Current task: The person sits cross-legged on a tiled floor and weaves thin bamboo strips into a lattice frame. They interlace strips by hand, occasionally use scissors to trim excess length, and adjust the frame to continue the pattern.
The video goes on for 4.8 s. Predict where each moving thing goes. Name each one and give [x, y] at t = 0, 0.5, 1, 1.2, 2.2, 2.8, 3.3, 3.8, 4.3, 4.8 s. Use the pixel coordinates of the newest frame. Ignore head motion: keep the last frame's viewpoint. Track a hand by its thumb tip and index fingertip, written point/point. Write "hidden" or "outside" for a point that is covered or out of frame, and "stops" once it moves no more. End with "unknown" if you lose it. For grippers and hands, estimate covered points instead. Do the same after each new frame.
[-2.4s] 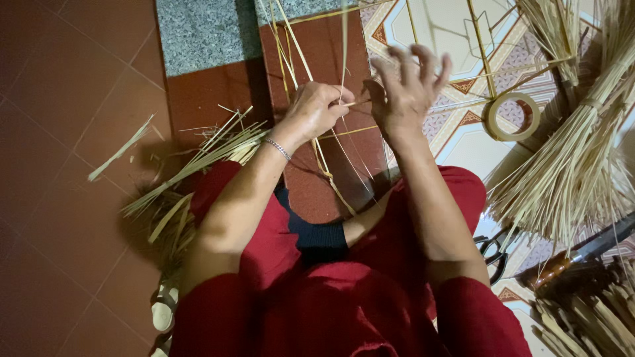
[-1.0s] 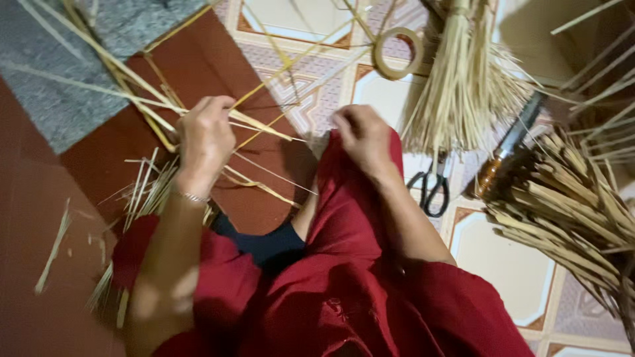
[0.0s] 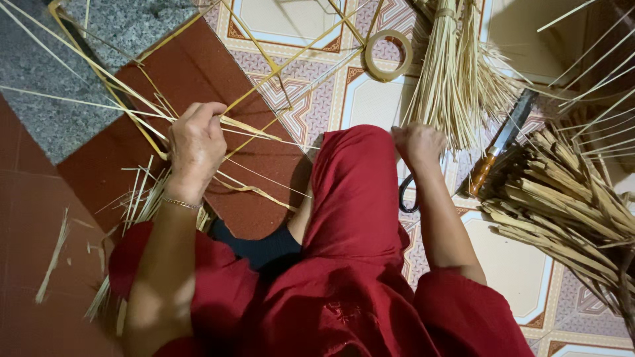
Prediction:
bamboo lattice frame: [228, 69] [229, 69] [227, 65] [229, 59] [244, 46] [238, 45] [240, 41] [235, 42] [243, 46] [226, 55]
thin pale bamboo strip: [124, 109] [120, 112] [114, 110] [99, 104] [95, 60] [103, 73] [105, 73] [112, 75] [127, 130] [127, 130]
thin pale bamboo strip: hidden [418, 99] [413, 97] [406, 97] [227, 69] [215, 58] [225, 60] [215, 57] [59, 74] [169, 81]
left hand: [216, 115]/[223, 108] [216, 117]/[222, 108] [215, 116]/[220, 107] [217, 113]/[223, 105] [237, 98]/[250, 92] [235, 93]/[241, 101] [234, 93]/[240, 100] [224, 96]/[224, 101] [87, 89]/[69, 76] [203, 111]/[209, 111]
right hand: [400, 129]/[408, 135] [411, 132]/[409, 135] [411, 127]/[408, 130] [414, 131]/[413, 138] [281, 155]/[266, 136] [274, 112]/[274, 105] [254, 107]/[253, 105] [249, 117]/[248, 108] [251, 122]/[258, 124] [248, 136]/[250, 136]

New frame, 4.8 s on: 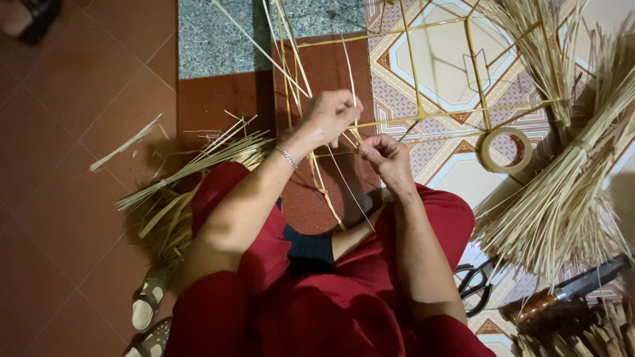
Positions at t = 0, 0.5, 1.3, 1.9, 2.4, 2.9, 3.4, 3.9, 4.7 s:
thin pale bamboo strip: [350, 74] [334, 57] [353, 79] [347, 70] [353, 78] [353, 91] [344, 81] [360, 69] [382, 45]
left hand: [356, 109]/[359, 111] [349, 81]/[350, 83] [358, 103]/[360, 109] [367, 123]/[362, 108] [361, 120]/[366, 116] [360, 123]/[359, 124] [361, 122]/[359, 118] [361, 115]/[368, 113] [364, 122]/[368, 113]
right hand: [364, 147]/[363, 148] [371, 142]/[373, 142] [391, 141]/[390, 147] [391, 102]/[383, 104] [352, 154]/[354, 147] [346, 148]/[368, 131] [357, 143]/[353, 142] [355, 140]/[350, 136] [390, 127]/[388, 116]

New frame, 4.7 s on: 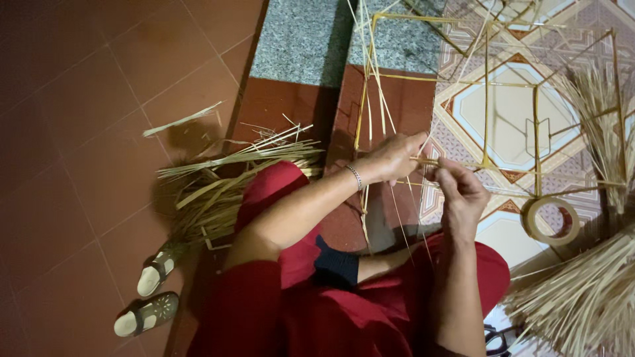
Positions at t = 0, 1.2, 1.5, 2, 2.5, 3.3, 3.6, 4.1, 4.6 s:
bamboo lattice frame: [464, 127] [461, 124] [458, 124] [457, 122] [457, 124] [458, 124] [450, 122] stops
thin pale bamboo strip: [451, 94] [386, 109] [385, 111] [384, 112] [385, 113] [383, 114] [372, 114] [368, 116] [362, 104]
left hand: [417, 160]/[422, 152] [423, 159]/[419, 166] [423, 161]/[421, 166] [420, 160]/[422, 163] [422, 164]/[412, 168] [424, 159]/[415, 170] [413, 153]/[411, 149] [407, 150]/[402, 159] [391, 134]/[386, 118]
right hand: [444, 170]/[444, 159] [442, 194]/[451, 195] [428, 204]/[438, 201] [423, 214]/[434, 205] [430, 209]/[444, 195] [442, 171]/[454, 159] [421, 175]/[421, 176] [412, 167]/[411, 159] [409, 164]/[409, 159]

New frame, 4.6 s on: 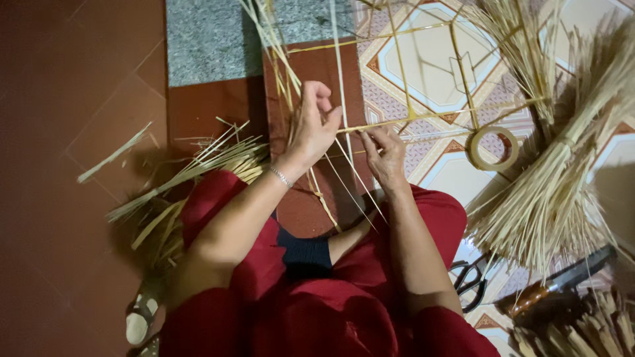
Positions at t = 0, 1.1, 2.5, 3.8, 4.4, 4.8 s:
thin pale bamboo strip: [300, 84] [336, 82] [331, 69] [324, 75] [326, 75] [328, 80]
left hand: [337, 108]/[327, 93] [364, 126]/[366, 125] [351, 125]/[368, 114] [358, 106]/[360, 108] [356, 111]/[357, 113] [356, 122]/[360, 114]
right hand: [364, 133]/[363, 129] [477, 210]/[479, 211] [378, 150]/[371, 150] [366, 138]/[364, 141] [370, 139]/[368, 144] [375, 124]/[370, 129]

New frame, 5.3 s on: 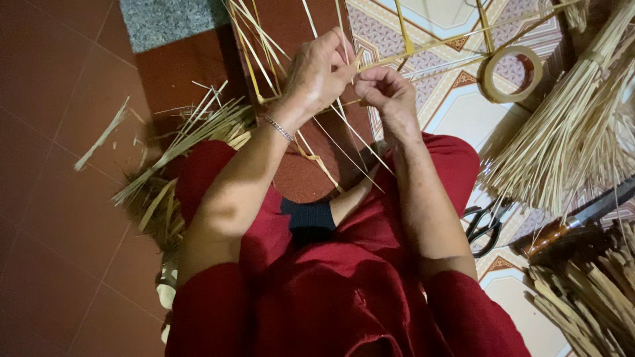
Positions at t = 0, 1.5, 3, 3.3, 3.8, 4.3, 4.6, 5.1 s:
bamboo lattice frame: [382, 28] [388, 15] [277, 39] [271, 26] [363, 39] [431, 18] [421, 4] [410, 15]
black-handled scissors: [486, 222] [486, 222] [486, 222] [486, 222] [486, 222] [511, 217] [526, 235] [446, 218]
thin pale bamboo strip: [311, 22] [316, 7] [192, 62] [171, 88] [356, 120] [378, 94] [385, 95] [389, 110]
thin pale bamboo strip: [341, 25] [342, 10] [233, 42] [214, 58] [361, 89] [388, 99] outside [340, 3]
left hand: [353, 65]/[351, 54] [349, 62]/[354, 27] [279, 79]/[278, 76] [249, 89]/[244, 84] [346, 48]/[346, 51] [395, 53]/[388, 50] [394, 54]/[393, 53] [384, 54]/[381, 69]
right hand: [361, 86]/[365, 79] [361, 78]/[362, 77] [277, 76]/[279, 69] [241, 77]/[246, 61] [517, 212]/[517, 218] [491, 228]/[525, 222] [502, 242]/[515, 236] [458, 221]/[443, 204]

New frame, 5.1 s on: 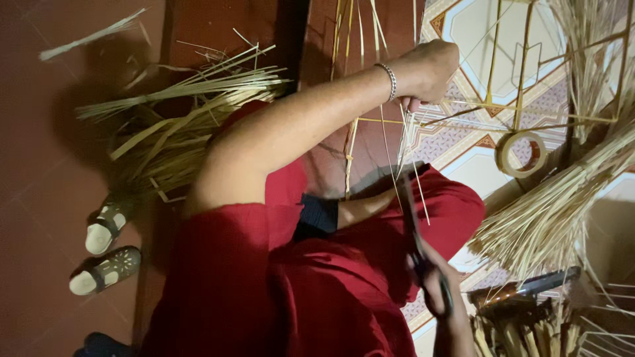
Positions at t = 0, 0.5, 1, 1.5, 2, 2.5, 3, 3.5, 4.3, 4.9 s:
bamboo lattice frame: [466, 64] [471, 66] [470, 73] [472, 73] [475, 68] [472, 72] [474, 75] [483, 78] stops
black-handled scissors: [422, 253] [397, 199] [398, 188] [397, 188] [391, 188] [386, 199] [308, 179] [323, 175] stops
thin pale bamboo strip: [408, 139] [409, 139] [412, 146] [417, 151] [421, 157] [420, 152] [419, 150] [424, 155] [414, 151] [417, 156]
thin pale bamboo strip: [415, 25] [412, 28] [413, 33] [410, 34] [410, 32] [408, 37] [410, 39] [415, 36] [447, 48] [449, 47]
crooked yellow binding strip: [348, 159] [348, 159] [348, 159] [348, 159] [348, 159] [348, 159] [348, 159] [374, 176] [415, 205] [417, 189]
left hand: [429, 87]/[421, 98] [428, 95]/[422, 102] [431, 102]/[422, 108] [431, 100]/[421, 110] [435, 100]/[426, 106] [434, 99]/[426, 102] [437, 101]/[436, 102] [436, 104]/[433, 109] [431, 108]/[430, 111] [433, 110]/[432, 111]
right hand: [429, 260]/[416, 243] [410, 208]/[397, 219] [397, 199]/[394, 179] [388, 197]/[396, 174] [377, 194]/[397, 166] [376, 222]/[394, 192] [323, 173]/[322, 149] [346, 131]/[346, 129] [433, 173]/[419, 177] [409, 172]/[398, 169]

